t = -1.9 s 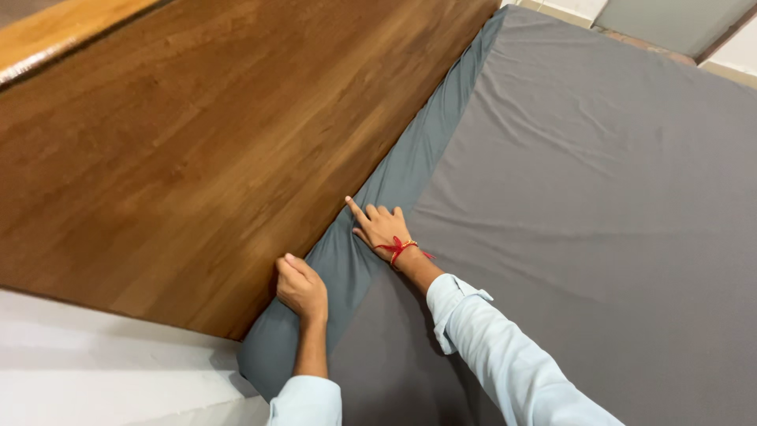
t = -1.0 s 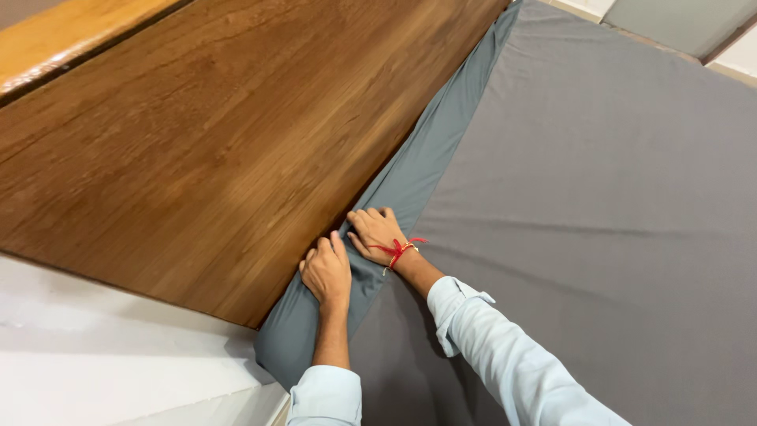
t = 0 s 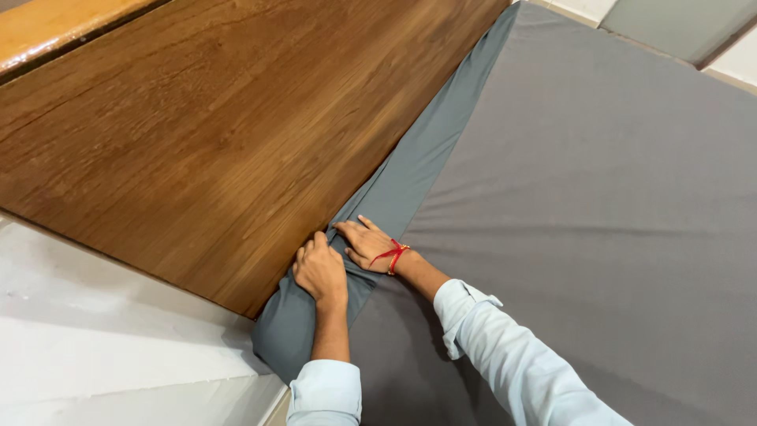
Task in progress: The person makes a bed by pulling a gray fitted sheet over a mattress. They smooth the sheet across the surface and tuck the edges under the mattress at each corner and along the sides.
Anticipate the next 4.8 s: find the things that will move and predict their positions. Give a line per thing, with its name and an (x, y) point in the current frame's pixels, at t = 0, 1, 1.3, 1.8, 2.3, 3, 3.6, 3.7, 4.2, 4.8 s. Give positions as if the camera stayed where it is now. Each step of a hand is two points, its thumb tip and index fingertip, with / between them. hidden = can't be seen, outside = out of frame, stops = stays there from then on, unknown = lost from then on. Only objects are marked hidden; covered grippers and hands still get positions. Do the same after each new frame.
gray fitted sheet: (550, 213) (540, 199) (539, 199) (530, 198) (513, 200) (524, 230) (606, 291) (612, 296) (652, 323) (681, 347)
left hand: (328, 243)/(322, 241) (331, 241)/(331, 258) (335, 248)/(331, 241) (296, 281)/(289, 297) (262, 329)/(260, 318) (272, 366)/(284, 370) (283, 364)/(290, 356) (293, 388)/(303, 373) (321, 394)/(330, 391) (337, 398)/(328, 401)
right hand: (347, 252)/(335, 225) (336, 244)/(335, 244) (334, 248)/(334, 242) (327, 237)/(332, 235) (323, 240)/(335, 239) (315, 274)/(323, 238) outside/(408, 409) outside/(407, 412) outside outside

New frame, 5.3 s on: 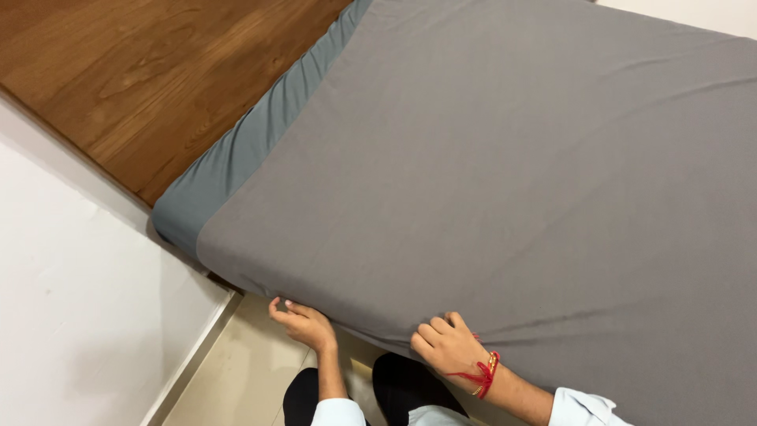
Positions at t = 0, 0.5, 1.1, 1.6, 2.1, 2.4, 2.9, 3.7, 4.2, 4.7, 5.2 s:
gray fitted sheet: (485, 183) (517, 197) (534, 197) (543, 195) (559, 198) (556, 196) (576, 189) (571, 184) (564, 178) (573, 191) (573, 185)
left hand: (288, 303)/(278, 299) (296, 298)/(265, 297) (463, 310)/(445, 268) (457, 305)/(441, 262) (454, 300)/(441, 261) (452, 298)/(437, 262) (506, 294)/(484, 247) (519, 294)/(512, 254) (548, 343)/(554, 286) (590, 373)/(607, 324) (588, 366)/(601, 322)
right hand: (419, 350)/(422, 344) (535, 388)/(547, 371) (543, 402)/(555, 389) (630, 405)/(649, 372) (627, 405)/(647, 403) (627, 401)/(646, 403) (698, 420)/outside outside outside outside outside

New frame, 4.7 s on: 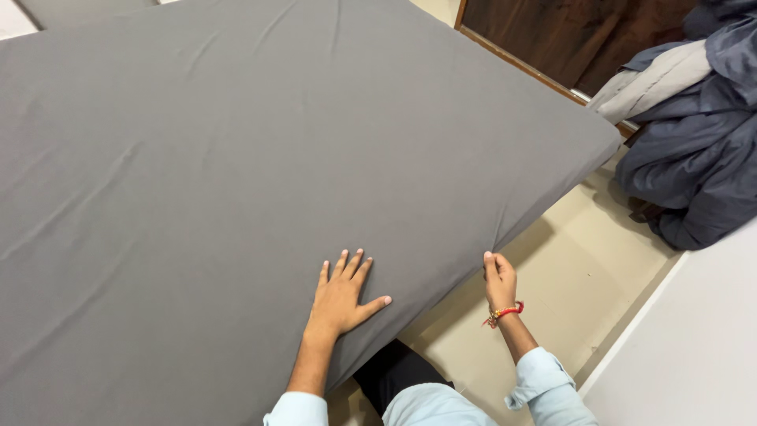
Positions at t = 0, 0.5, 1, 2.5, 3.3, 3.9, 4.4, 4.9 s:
gray fitted sheet: (254, 189) (251, 181) (251, 182) (171, 216) (156, 236) (150, 243) (150, 249) (134, 254)
left hand: (391, 303)/(367, 258) (386, 301)/(363, 262) (385, 302)/(363, 262) (327, 326)/(294, 291) outside/(204, 390) (243, 391)/(195, 386) outside outside
right hand: (486, 251)/(485, 268) (497, 232)/(495, 243) (502, 233)/(495, 244) (397, 250)/(390, 227) (328, 355)/(287, 317) (283, 348)/(264, 299) (250, 374)/(228, 328) (249, 374)/(227, 328)

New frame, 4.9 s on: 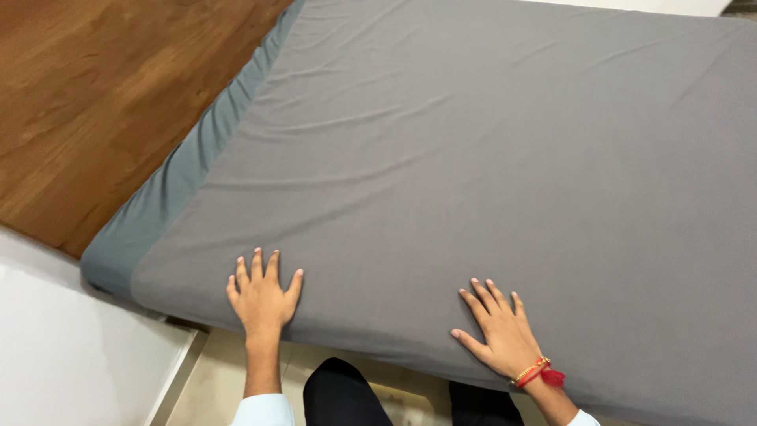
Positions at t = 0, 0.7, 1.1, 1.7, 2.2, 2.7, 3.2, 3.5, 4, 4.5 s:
gray fitted sheet: (461, 189) (502, 182) (536, 181) (595, 161) (632, 157) (604, 192) (615, 200) (639, 212) (649, 222) (615, 220)
left hand: (298, 273)/(273, 251) (296, 277)/(278, 252) (465, 306)/(455, 253) (640, 368)/(644, 319) (618, 366)/(624, 318) (632, 366)/(642, 320) (619, 372)/(627, 322) (576, 371)/(596, 322) (551, 374)/(574, 324) (607, 413)/(631, 359)
right hand: (454, 333)/(463, 288) (606, 359)/(635, 332) (722, 410)/(739, 385) outside/(756, 412) outside/(735, 410) outside outside/(739, 407) outside/(702, 412) outside outside

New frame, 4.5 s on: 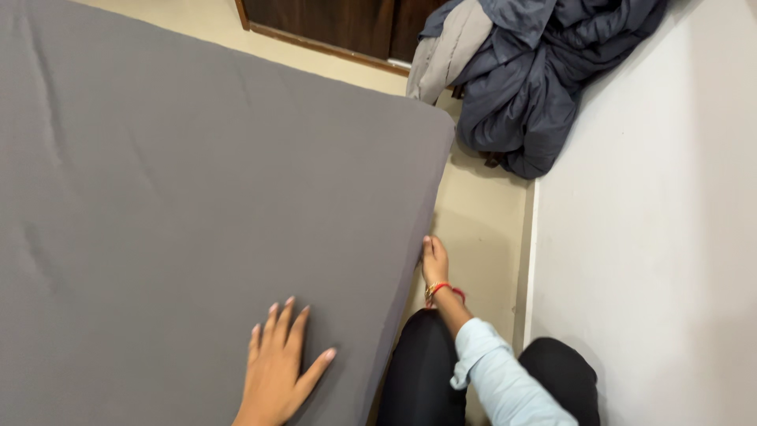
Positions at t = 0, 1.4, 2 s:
gray fitted sheet: (195, 231) (231, 206) (226, 209)
left hand: (331, 351)/(302, 306) (385, 249)/(368, 214) (382, 253)/(366, 219)
right hand: (427, 237)/(422, 246) (427, 208)/(420, 214) (439, 181)/(428, 184)

